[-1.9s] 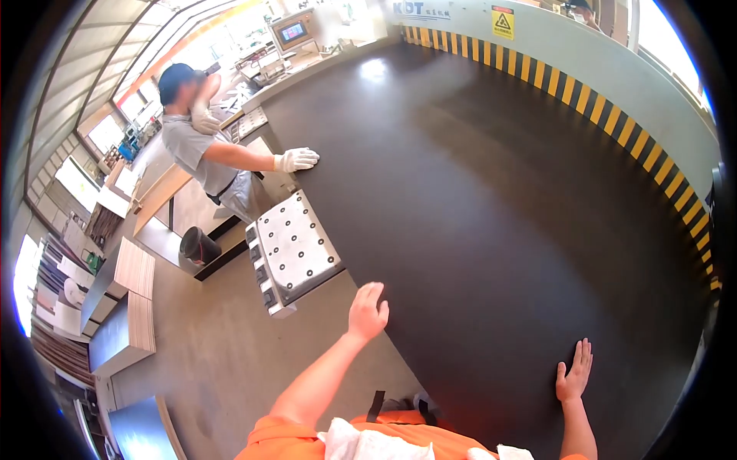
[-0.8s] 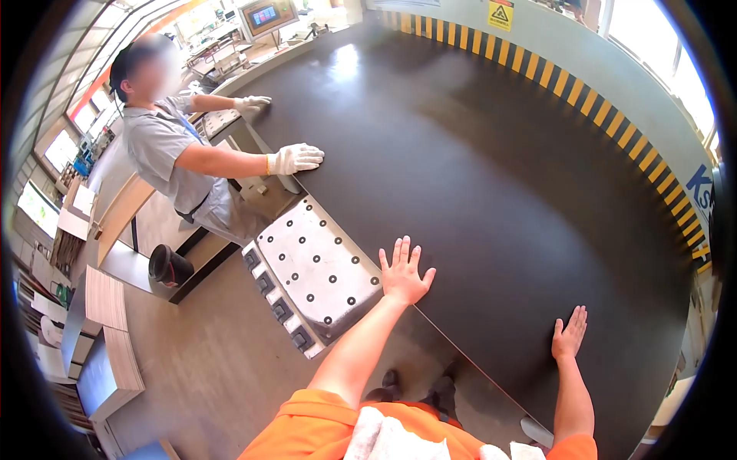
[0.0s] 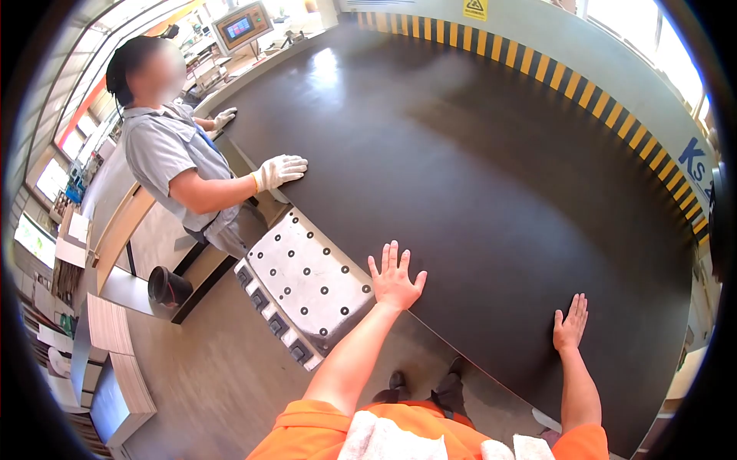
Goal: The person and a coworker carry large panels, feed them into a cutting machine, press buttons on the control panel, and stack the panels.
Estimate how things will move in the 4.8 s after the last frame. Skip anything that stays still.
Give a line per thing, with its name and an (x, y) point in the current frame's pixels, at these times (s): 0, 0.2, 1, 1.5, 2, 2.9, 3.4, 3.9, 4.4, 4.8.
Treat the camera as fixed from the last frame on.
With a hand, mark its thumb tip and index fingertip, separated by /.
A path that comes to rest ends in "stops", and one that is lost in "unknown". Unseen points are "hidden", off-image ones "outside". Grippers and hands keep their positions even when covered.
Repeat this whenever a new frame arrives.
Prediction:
large black panel: (481, 193) (487, 200) (492, 191) (501, 183) (493, 161) (542, 129) (538, 107) (539, 103) (542, 102) (523, 95)
right hand: (560, 312)/(579, 294) (560, 318)/(577, 301) (573, 369)/(591, 352) (598, 354)/(612, 338) (597, 329)/(610, 316) (614, 245)/(621, 234) (617, 220)/(623, 212) (618, 213)/(624, 205) (618, 208)/(624, 201) (588, 169)/(592, 158)

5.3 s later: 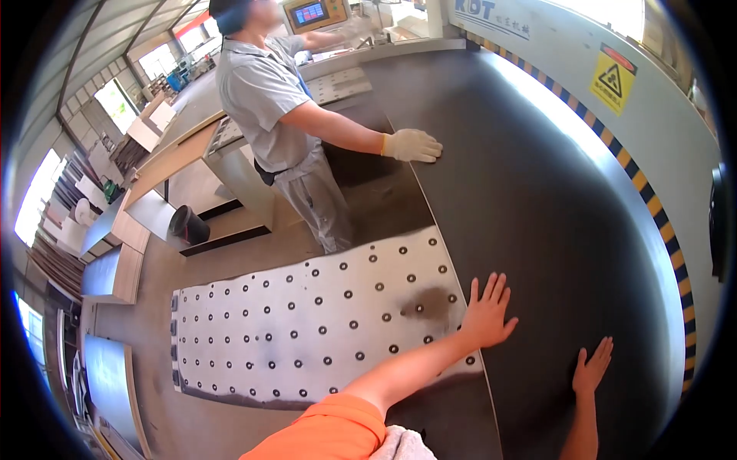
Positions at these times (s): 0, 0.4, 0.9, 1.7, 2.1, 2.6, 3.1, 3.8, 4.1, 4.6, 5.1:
large black panel: (547, 230) (545, 224) (538, 213) (557, 220) (541, 238) (537, 239) (534, 238) (536, 237) (542, 238) (543, 252) hidden

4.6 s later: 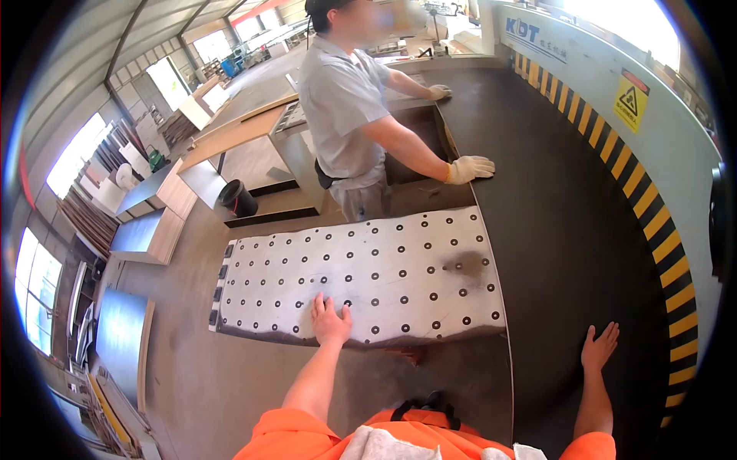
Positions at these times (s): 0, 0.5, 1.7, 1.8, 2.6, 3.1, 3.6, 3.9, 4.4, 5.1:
large black panel: (561, 236) hidden (583, 240) (584, 241) (575, 245) (569, 247) (549, 224) (530, 209) (555, 224) (553, 223)

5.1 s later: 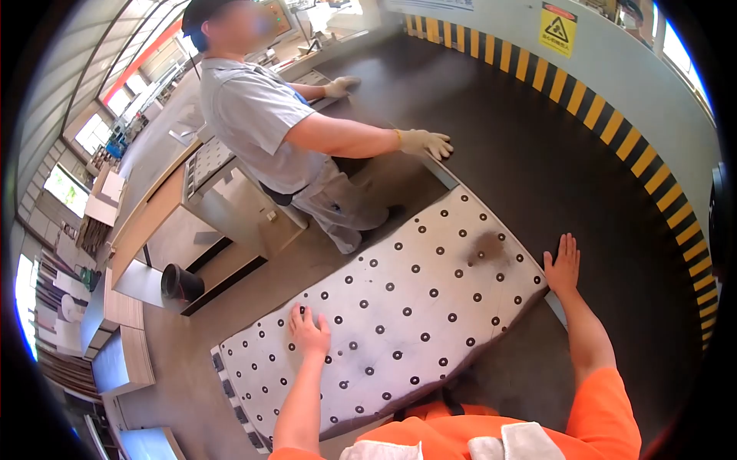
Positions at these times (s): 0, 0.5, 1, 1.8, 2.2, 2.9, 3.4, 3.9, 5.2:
large black panel: (547, 172) (544, 170) (549, 170) (552, 180) (561, 180) (582, 151) (591, 137) (586, 129) (592, 128)
left hand: (321, 319)/(309, 310) (322, 318)/(310, 310) (322, 318)/(309, 310) (320, 319)/(308, 310) (322, 318)/(310, 309) (428, 245)/(415, 225) (432, 237)/(419, 218) (437, 233)/(423, 214) (438, 231)/(420, 213)
right hand: (549, 254)/(566, 236) (549, 255)/(567, 235) (546, 258)/(566, 237) (537, 267)/(560, 249) (545, 254)/(570, 239) unknown

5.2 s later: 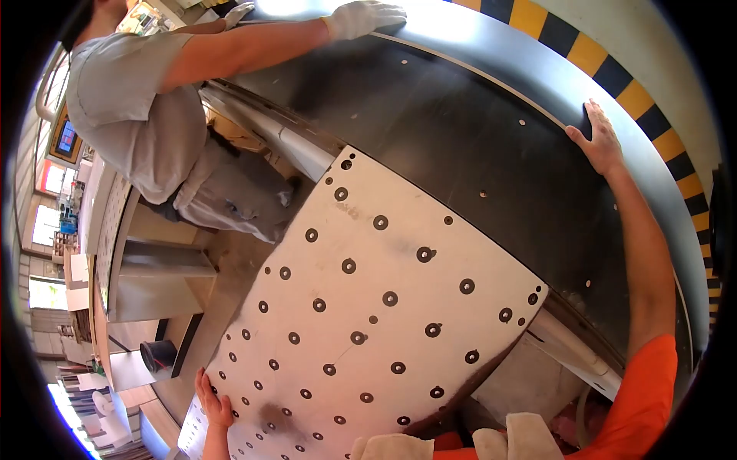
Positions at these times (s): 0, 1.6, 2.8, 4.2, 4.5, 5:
large black panel: (524, 67) (450, 30) (425, 42) hidden hidden hidden
left hand: (226, 395)/(206, 373) (252, 390)/(232, 367) (251, 391)/(233, 368) outside stops
right hand: (567, 127)/(589, 102) (541, 97)/(533, 99) (552, 95)/(531, 91) (420, 285)/(404, 254) (416, 283)/(407, 241) (413, 287)/(405, 244)

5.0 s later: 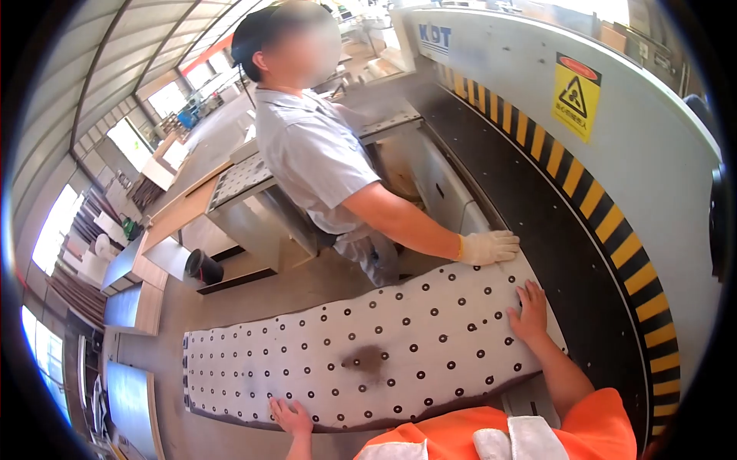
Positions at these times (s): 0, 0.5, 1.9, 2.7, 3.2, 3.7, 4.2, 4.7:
right hand: (512, 311)/(520, 290) (507, 314)/(526, 287) (507, 326)/(523, 303) (507, 327)/(523, 302) (505, 326)/(526, 300) (506, 326)/(528, 301) (470, 396)/(489, 368) outside

